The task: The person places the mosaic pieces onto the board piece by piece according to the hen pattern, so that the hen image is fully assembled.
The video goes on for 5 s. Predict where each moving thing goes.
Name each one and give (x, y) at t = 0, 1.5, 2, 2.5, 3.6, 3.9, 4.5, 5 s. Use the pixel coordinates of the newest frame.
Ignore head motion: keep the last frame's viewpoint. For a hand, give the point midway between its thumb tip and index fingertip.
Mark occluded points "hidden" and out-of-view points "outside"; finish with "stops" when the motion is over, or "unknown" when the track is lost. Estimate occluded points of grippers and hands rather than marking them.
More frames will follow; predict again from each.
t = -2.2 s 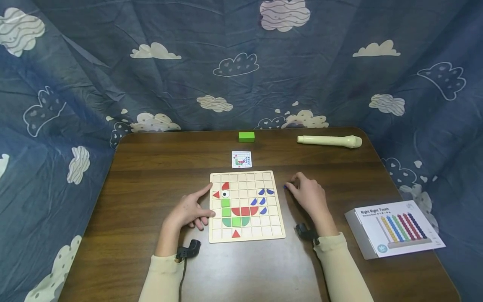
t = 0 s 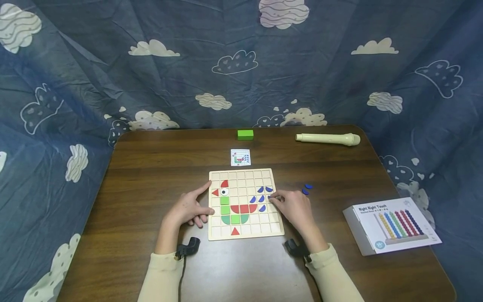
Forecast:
blue semicircle mosaic piece: (305, 191) (305, 192) (288, 197) (272, 206) stops
blue semicircle mosaic piece: (309, 186) (309, 186) (309, 186) (309, 186) (308, 185) (307, 188) (274, 216) (274, 215)
right hand: (277, 198) (315, 193) (294, 197) (278, 207) (315, 184) (312, 189) (281, 217) (280, 216)

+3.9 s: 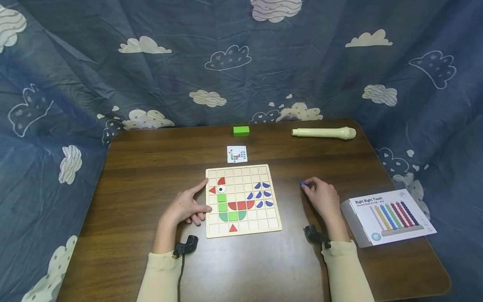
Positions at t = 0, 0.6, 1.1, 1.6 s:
blue semicircle mosaic piece: (303, 183) (271, 212) (271, 211) hidden
right hand: (309, 184) (278, 213) (278, 212) unknown

